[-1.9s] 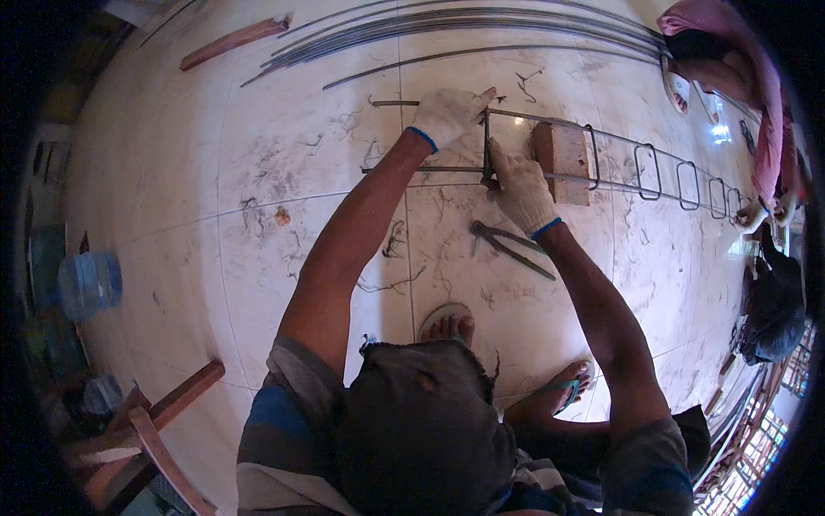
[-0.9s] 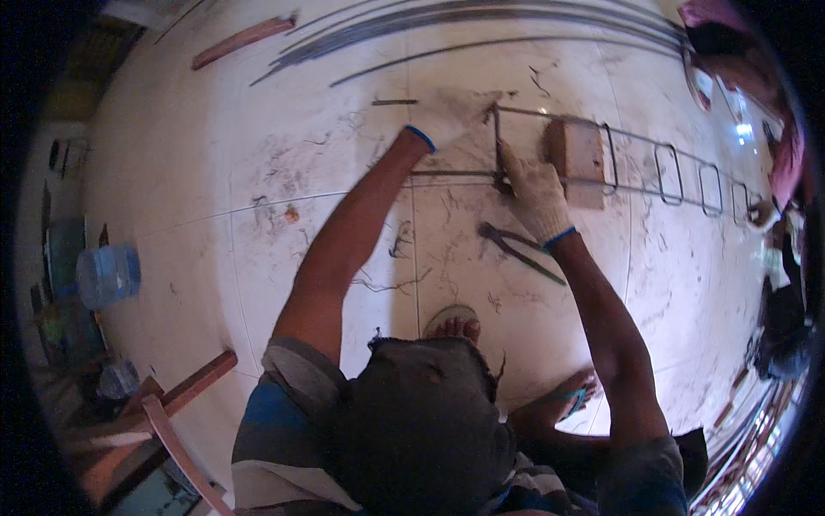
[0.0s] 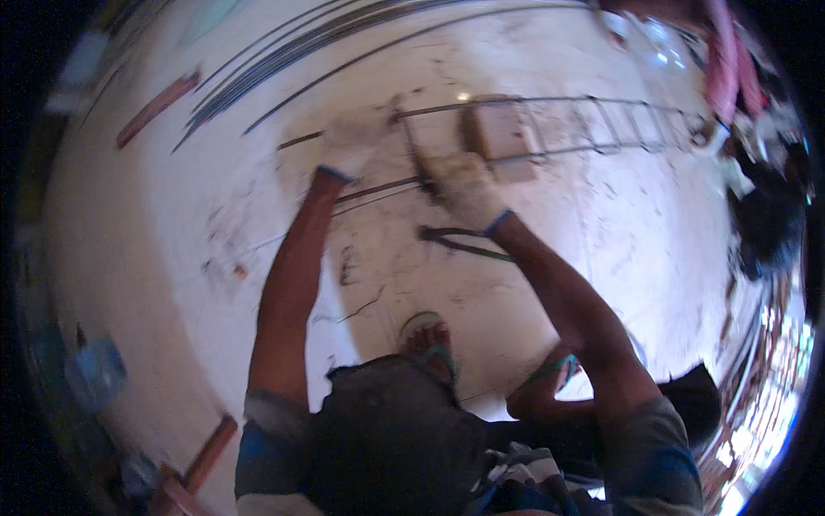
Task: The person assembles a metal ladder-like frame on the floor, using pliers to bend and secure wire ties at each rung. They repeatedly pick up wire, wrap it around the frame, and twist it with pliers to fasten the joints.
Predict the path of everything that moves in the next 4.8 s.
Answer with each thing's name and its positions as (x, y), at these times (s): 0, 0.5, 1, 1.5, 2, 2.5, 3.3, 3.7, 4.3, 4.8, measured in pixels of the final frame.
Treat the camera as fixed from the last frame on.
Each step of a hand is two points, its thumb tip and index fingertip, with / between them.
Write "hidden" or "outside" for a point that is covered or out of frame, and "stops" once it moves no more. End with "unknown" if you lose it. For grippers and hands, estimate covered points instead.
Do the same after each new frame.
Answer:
left hand: (389, 123)/(393, 98) (380, 121)/(386, 104) (374, 121)/(383, 104) (389, 134)/(385, 107) (407, 126)/(403, 104) (406, 124)/(406, 104) (410, 124)/(408, 107) (404, 122)/(407, 106) stops
right hand: (434, 199)/(424, 153) (417, 192)/(406, 144) (416, 190)/(404, 147) (429, 197)/(422, 161) (436, 191)/(423, 141) (438, 192)/(427, 141) (436, 187)/(426, 141) (435, 193)/(427, 146) (429, 193)/(423, 147) (429, 194)/(420, 149)

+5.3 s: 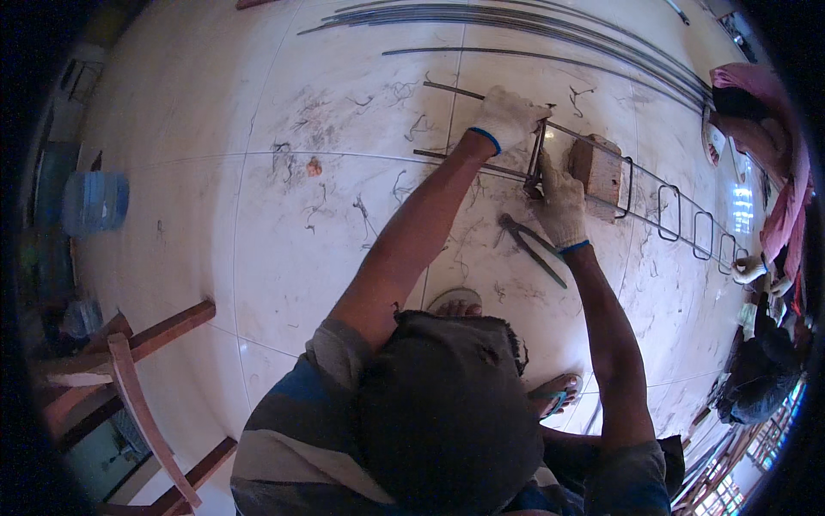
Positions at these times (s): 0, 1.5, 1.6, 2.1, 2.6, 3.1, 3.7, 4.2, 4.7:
looped bundle of tie wire: hidden (624, 421) (624, 411) (597, 355) stops
left hand: (536, 126)/(544, 115) (488, 87)/(503, 80) (486, 86)/(500, 81) (490, 86)/(500, 79) (482, 90)/(491, 81) (497, 105)/(510, 99) (523, 120)/(526, 107) (527, 118)/(534, 107) (530, 119)/(534, 112)
right hand: (528, 191)/(543, 149) (590, 434)/(604, 435) (590, 426)/(605, 423) (591, 426)/(587, 425) (579, 428)/(575, 423) (625, 488)/(624, 481) (799, 309)/(797, 277) (616, 164)/(603, 166) (553, 157)/(550, 153)

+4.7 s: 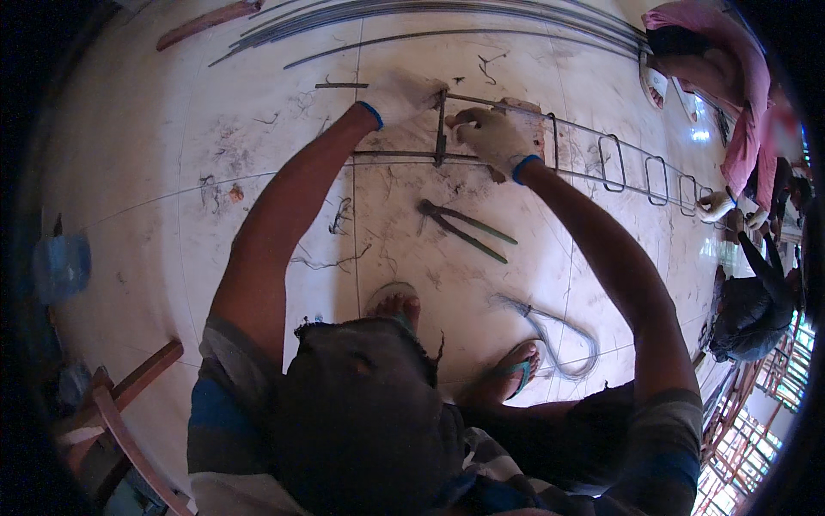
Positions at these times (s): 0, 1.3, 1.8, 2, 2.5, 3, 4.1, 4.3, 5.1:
left hand: (437, 98)/(441, 89) (419, 104)/(431, 91) (418, 99)/(431, 88) (421, 99)/(433, 87) (436, 104)/(442, 91) (441, 103)/(445, 95) (427, 98)/(434, 84) stops
right hand: (462, 131)/(462, 128) (426, 141)/(430, 137) (430, 139)/(433, 134) (428, 136)/(431, 131) (451, 136)/(449, 134) (450, 134)/(449, 131) (428, 139)/(434, 131) (458, 141)/(451, 131) (527, 97)/(507, 82)

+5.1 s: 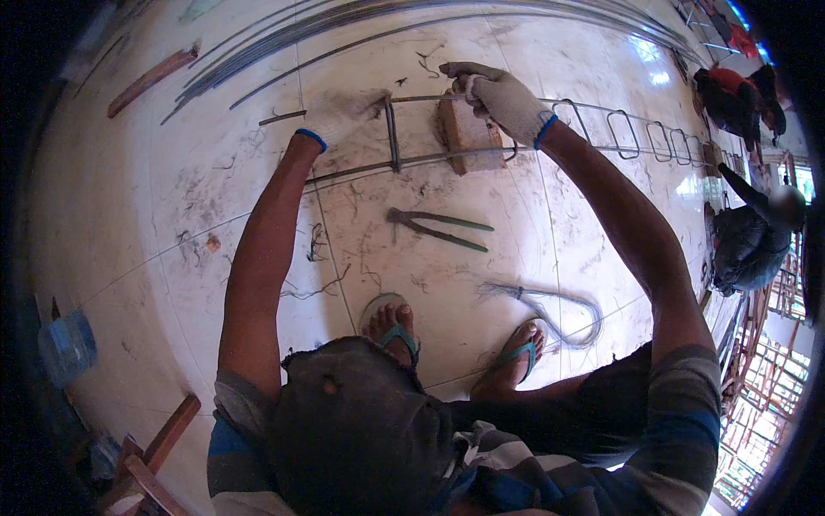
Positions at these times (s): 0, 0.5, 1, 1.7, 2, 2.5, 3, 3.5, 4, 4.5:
single strand of tie wire: (445, 88) (420, 88) (369, 140) (439, 159) (428, 137) (405, 169) (411, 142) (415, 144) (406, 140) (405, 144)
left hand: (378, 107)/(384, 92) (403, 90)/(416, 81) (291, 60)/(314, 55) (403, 163)/(397, 188) (363, 115)/(386, 132) (365, 110)/(390, 121) (358, 125)/(380, 138) (344, 132)/(370, 135) (310, 129)/(318, 117) (301, 128)/(320, 117)
right hand: (468, 84)/(446, 74) (440, 87)/(416, 75) (444, 194)/(428, 196) (495, 181)/(478, 167) (494, 159)/(480, 141) (448, 226)/(433, 204) (480, 203)/(464, 186) (500, 178)/(479, 158) (525, 159)/(502, 139) (532, 170)/(502, 163)

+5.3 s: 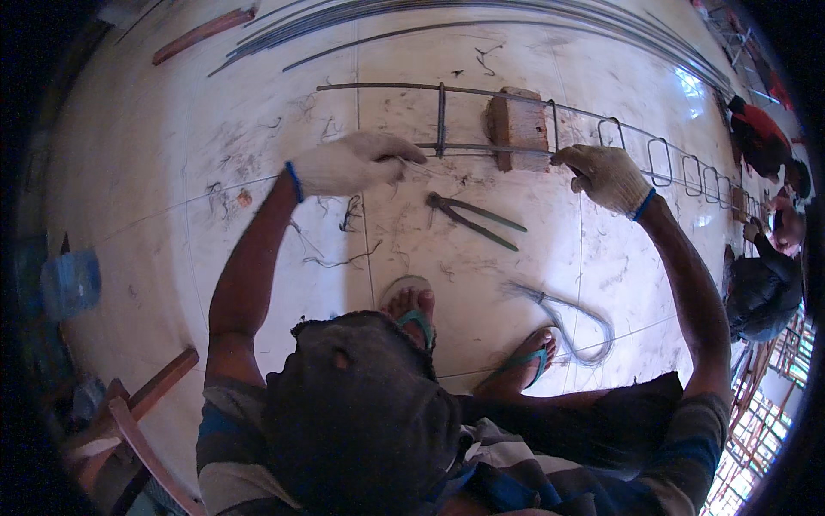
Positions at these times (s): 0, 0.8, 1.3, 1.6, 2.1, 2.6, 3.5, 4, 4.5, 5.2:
single strand of tie wire: (487, 159) (460, 157) (421, 171) (460, 200) (473, 239) (494, 261) (467, 238) (452, 225) (451, 215) (449, 202)
left hand: (402, 169)/(416, 160) (360, 170)/(370, 166) (265, 167)/(279, 152) (399, 156)/(421, 141) (475, 219)/(486, 232) (479, 262)/(484, 280) (438, 270)/(446, 273) (401, 225)/(420, 216) (415, 168)/(437, 174) (408, 172)/(431, 182)
right hand: (577, 181)/(560, 161) (581, 180)/(559, 140) (586, 198)/(564, 183) (529, 251)/(507, 248) (528, 204)/(508, 192) (513, 259)/(503, 238) (508, 243)/(491, 213) (496, 247)/(478, 253) (496, 236)/(477, 223) (489, 237)/(474, 210)

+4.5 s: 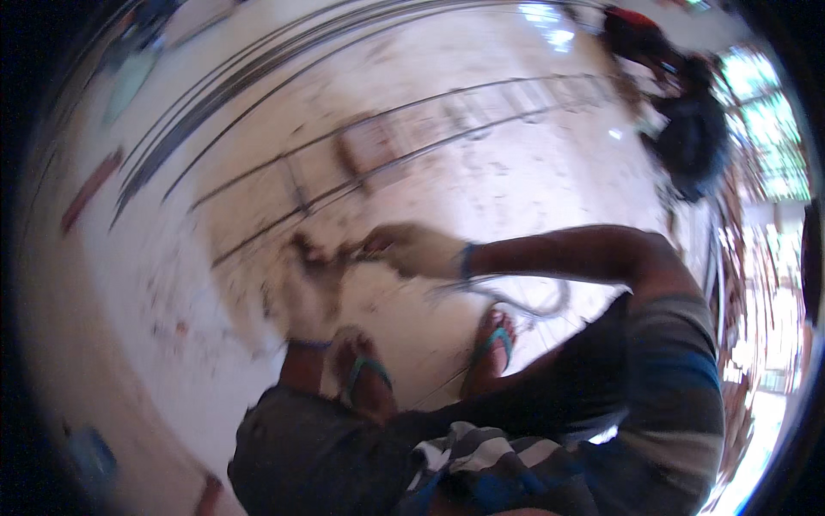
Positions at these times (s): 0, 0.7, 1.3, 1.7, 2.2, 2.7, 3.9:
single strand of tie wire: (339, 263) (333, 252) (316, 236) (319, 248) (314, 255) (307, 244) (340, 128)
left hand: (286, 241)/(307, 236) (289, 245)/(310, 243) (272, 237)/(297, 261) (275, 233)/(296, 254) (270, 214)/(285, 235) (253, 214)/(290, 222) (290, 159)/(301, 138)
right hand: (386, 260)/(366, 257) (382, 263)/(357, 248) (366, 230)/(340, 225) (341, 247)/(327, 229) (359, 264)/(339, 256) (352, 238)/(326, 234) (378, 148)/(363, 147)

